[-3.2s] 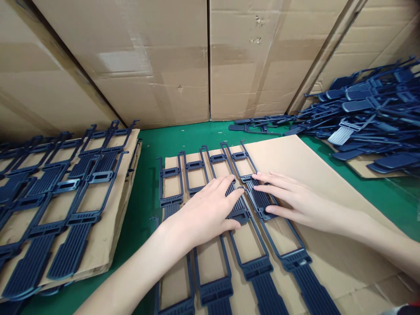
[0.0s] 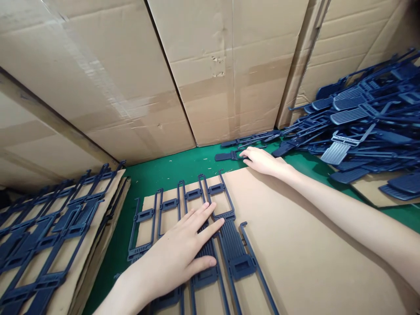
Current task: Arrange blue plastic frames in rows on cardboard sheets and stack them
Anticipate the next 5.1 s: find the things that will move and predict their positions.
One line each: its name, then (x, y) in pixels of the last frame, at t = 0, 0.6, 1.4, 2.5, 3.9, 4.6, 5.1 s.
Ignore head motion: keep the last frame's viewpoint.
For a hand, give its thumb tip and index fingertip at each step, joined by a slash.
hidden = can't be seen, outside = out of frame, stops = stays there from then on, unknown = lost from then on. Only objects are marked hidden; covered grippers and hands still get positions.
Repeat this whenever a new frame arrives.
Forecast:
blue plastic frame with ribbed paddle: (245, 156) (244, 163) (244, 160) (248, 192) (250, 205) stops
right hand: (246, 160)/(241, 157) (248, 159)/(242, 162) (251, 165)/(240, 165) (256, 169)/(249, 175) (254, 188)/(240, 188) (255, 185)/(241, 189) (254, 186)/(238, 190)

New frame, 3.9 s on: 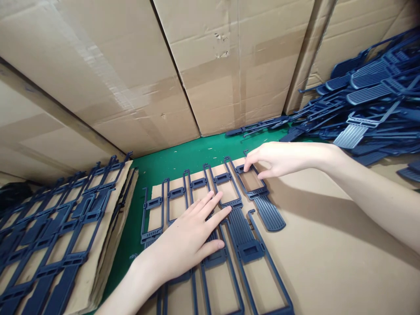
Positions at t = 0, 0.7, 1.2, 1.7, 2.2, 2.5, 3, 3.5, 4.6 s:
blue plastic frame with ribbed paddle: (308, 126) (308, 126) (308, 126) (308, 126) (308, 126) (308, 126) (307, 127) (307, 128) (302, 134)
right hand: (260, 175)/(246, 175) (261, 171)/(247, 176) (260, 173)/(243, 177) (254, 172)/(243, 176) (251, 168)/(244, 174) (252, 166)/(244, 173) (266, 142)/(261, 147) (291, 135)/(284, 135) (293, 139)/(280, 140)

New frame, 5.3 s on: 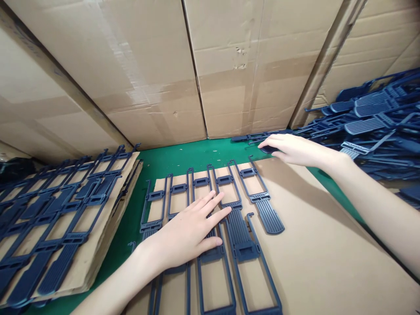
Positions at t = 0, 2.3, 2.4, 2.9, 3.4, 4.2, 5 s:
blue plastic frame with ribbed paddle: (292, 150) (243, 177) (255, 197) (293, 231) (334, 268) (314, 282) (299, 282)
left hand: (221, 242)/(231, 212) (215, 210)/(212, 180) (220, 221)/(219, 188) (217, 228)/(211, 172) outside/(256, 261) (233, 314)/(255, 271) outside/(256, 268)
right hand: (273, 151)/(259, 148) (273, 154)/(270, 149) (272, 173)/(267, 170) unknown

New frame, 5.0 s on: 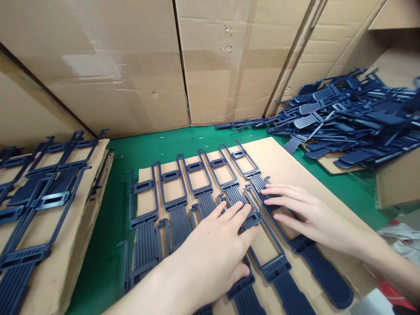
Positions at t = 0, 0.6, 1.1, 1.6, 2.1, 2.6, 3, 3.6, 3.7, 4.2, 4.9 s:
left hand: (252, 275)/(260, 231) (251, 275)/(259, 232) (251, 274)/(259, 233) (249, 272)/(261, 233) (259, 271)/(264, 227) (253, 264)/(261, 226) (252, 263)/(261, 223) unknown
right hand: (277, 214)/(266, 206) (286, 214)/(275, 212) (287, 209)/(271, 212) (280, 213)/(265, 199) (276, 209)/(261, 200) (276, 211)/(262, 206) (276, 211)/(262, 206) (280, 212)/(267, 207) (282, 214)/(269, 209) (280, 208)/(267, 206) (280, 209)/(266, 206)

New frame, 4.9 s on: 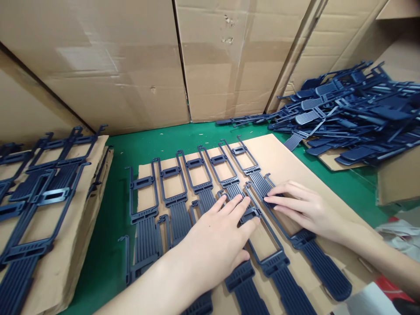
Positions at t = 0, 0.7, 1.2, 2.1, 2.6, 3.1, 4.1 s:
blue plastic frame with ribbed paddle: hidden hidden (327, 108) (300, 130) (232, 207) (280, 146) (281, 115)
left hand: (250, 256)/(258, 221) (248, 259)/(260, 222) (309, 235)/(298, 187) (289, 212)/(285, 184) (270, 194)/(260, 192) (287, 211)/(284, 185) (285, 212)/(281, 186)
right hand: (279, 205)/(265, 202) (289, 186)/(279, 188) (301, 127)/(305, 115) (295, 134)/(287, 126) (238, 238)/(228, 245) (277, 150)/(265, 152) (265, 122)/(261, 118)

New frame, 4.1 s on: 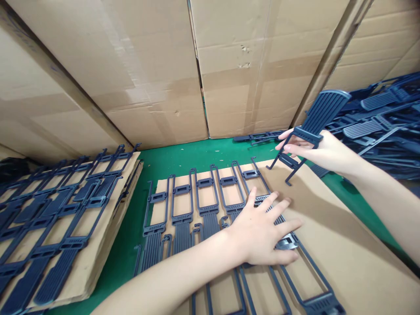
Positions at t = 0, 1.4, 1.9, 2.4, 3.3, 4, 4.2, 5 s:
blue plastic frame with ribbed paddle: (306, 137) (293, 188) (293, 188) (293, 188) (290, 194) (287, 189) stops
left hand: (303, 261)/(302, 223) (302, 259)/(300, 222) (302, 259)/(302, 222) (302, 261)/(302, 222) (302, 258)/(297, 209) (301, 260)/(303, 218) (302, 261)/(303, 218) unknown
right hand: (282, 147)/(280, 140) (313, 181)/(305, 183) unknown

